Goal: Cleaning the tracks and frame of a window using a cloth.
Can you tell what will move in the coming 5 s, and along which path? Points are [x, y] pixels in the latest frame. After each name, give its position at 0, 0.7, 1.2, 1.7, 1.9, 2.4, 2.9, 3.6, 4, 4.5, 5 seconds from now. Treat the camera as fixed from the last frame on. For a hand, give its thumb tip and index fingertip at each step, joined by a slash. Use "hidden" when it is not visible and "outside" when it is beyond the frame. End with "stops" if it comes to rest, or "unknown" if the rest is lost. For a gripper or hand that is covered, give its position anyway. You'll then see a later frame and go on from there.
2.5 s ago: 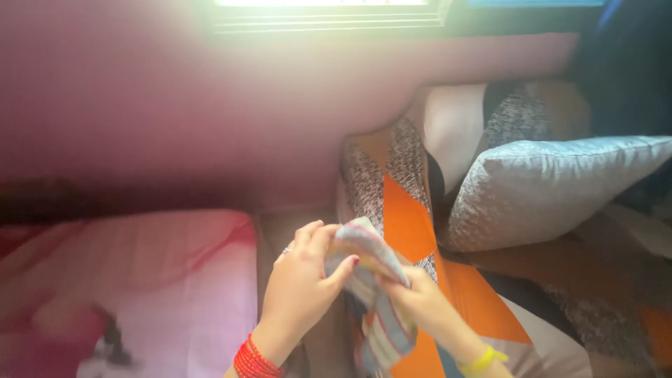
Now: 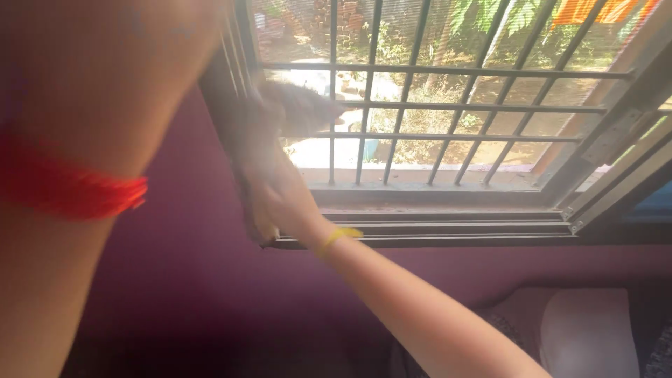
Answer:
striped multicolored cloth: [284, 121] [270, 93] [243, 54] [257, 74] [279, 97] [313, 237] [422, 234] [494, 235] [440, 228] [441, 225] [465, 219]
printed paper calendar with red stripes: hidden hidden hidden outside outside outside outside outside outside outside [21, 21]
right hand: [252, 171]/[252, 136] [229, 167]/[229, 138] [227, 126]/[229, 105] [224, 132]/[229, 94] [236, 174]/[233, 155] [324, 269]/[307, 250] [411, 265]/[402, 250] [482, 246]/[473, 238] [424, 248]/[425, 232] [443, 251]/[430, 234] [462, 227]/[466, 203]

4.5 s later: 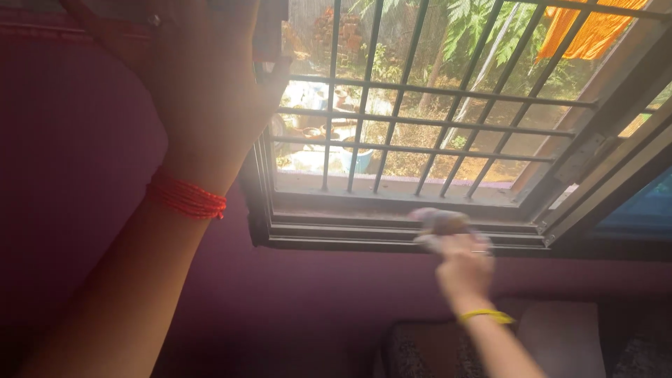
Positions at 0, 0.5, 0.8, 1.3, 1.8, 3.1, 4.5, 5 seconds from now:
striped multicolored cloth: [449, 229] [471, 225] [392, 225] [458, 226] [384, 232] [498, 233] [391, 227] [463, 229]
printed paper calendar with red stripes: [94, 16] [114, 33] [122, 47] [126, 46] [110, 46] [126, 25] stops
left hand: [216, 91]/[229, 51] [203, 144]/[206, 125] [198, 145]/[198, 126] [247, 70]/[246, 44] [273, 88]/[234, 41] [343, 284]/[351, 242] [344, 327]/[342, 303] [341, 341]/[345, 321]
right hand: [450, 253]/[438, 237] [468, 232]/[472, 210] [365, 241]/[361, 220] [438, 242]/[436, 226] [360, 251]/[358, 230] [463, 245]/[471, 226] [354, 235]/[367, 225] [435, 239]/[437, 231]

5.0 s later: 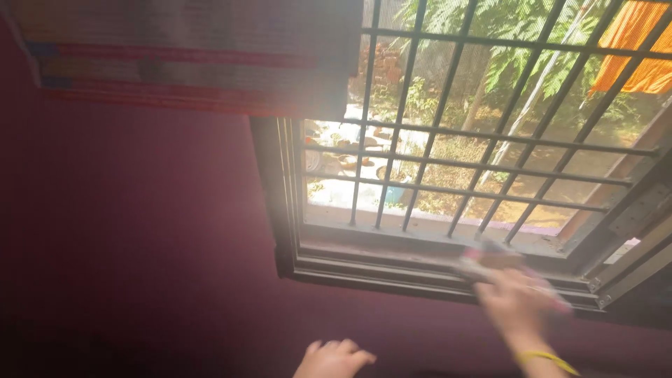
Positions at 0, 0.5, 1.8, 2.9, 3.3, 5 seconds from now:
striped multicolored cloth: [509, 273] [379, 267] [341, 262] [568, 249] [559, 279] hidden
left hand: outside/[371, 358] outside/[345, 371] outside outside outside outside
right hand: [477, 281]/[478, 272] [336, 267]/[344, 262] [307, 276]/[297, 268] [561, 275]/[563, 265] [523, 262]/[535, 263] unknown

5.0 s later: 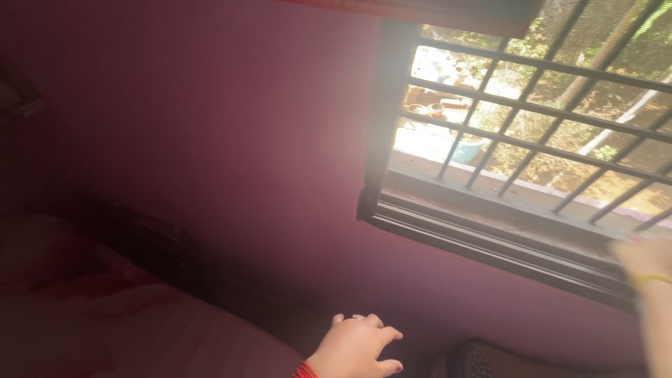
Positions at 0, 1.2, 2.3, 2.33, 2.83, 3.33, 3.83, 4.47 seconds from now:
striped multicolored cloth: hidden [657, 264] outside outside outside [666, 236] [659, 229] [652, 252]
left hand: [397, 369]/[396, 338] [444, 355]/[443, 323] [419, 318]/[422, 293] [420, 320]/[423, 294] [435, 317]/[434, 291] [429, 310]/[426, 286] [430, 309]/[427, 282] [437, 310]/[436, 285]

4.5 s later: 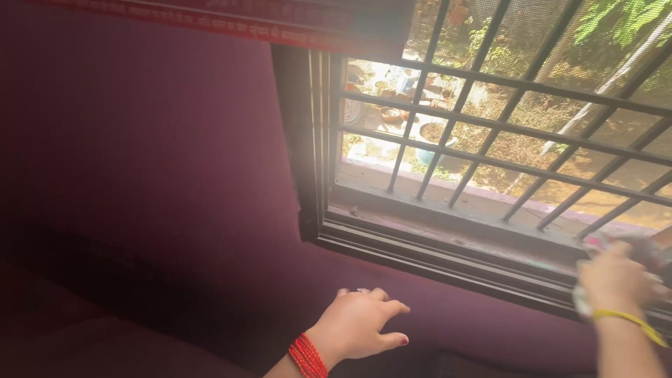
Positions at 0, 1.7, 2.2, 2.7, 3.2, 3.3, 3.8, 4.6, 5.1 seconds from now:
striped multicolored cloth: [625, 260] [530, 210] [615, 229] [584, 228] [588, 231] [595, 245] [609, 252] [467, 191] [579, 243]
left hand: [403, 344]/[404, 312] [405, 348]/[407, 314] [406, 351]/[408, 317] [405, 350]/[406, 314] [409, 349]/[409, 314] [407, 347]/[408, 312] [413, 350]/[416, 315] [416, 356]/[421, 323] [417, 344]/[420, 311]
right hand: [585, 266]/[620, 256] [525, 211]/[533, 199] [600, 250]/[617, 236] [555, 235]/[553, 209] [570, 259]/[565, 238] [580, 254]/[579, 233] [561, 256]/[595, 246] [510, 166]/[496, 177] [541, 249]/[568, 250]

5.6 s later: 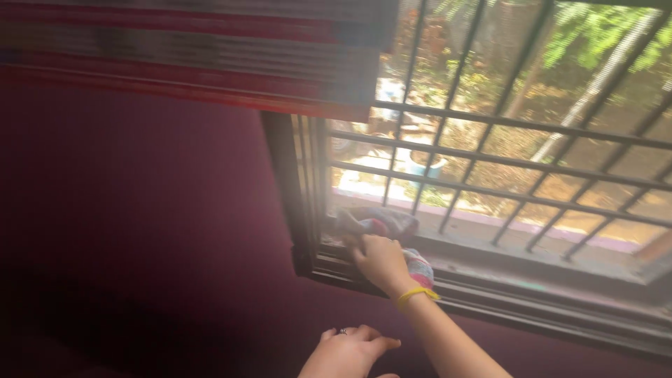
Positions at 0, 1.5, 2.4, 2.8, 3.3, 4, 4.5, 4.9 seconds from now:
striped multicolored cloth: [383, 236] [356, 249] [361, 368] [381, 366] [444, 318] [515, 266] [390, 220] [434, 228]
left hand: outside/[392, 343] [360, 363]/[358, 330] outside/[338, 373] [364, 333]/[372, 369] [373, 313]/[370, 293] [345, 294]/[339, 274] [359, 266]/[354, 250] [412, 225]/[395, 192]
right hand: [357, 245]/[370, 250] [364, 234]/[348, 234] [365, 353]/[369, 347] outside/[383, 337] unknown

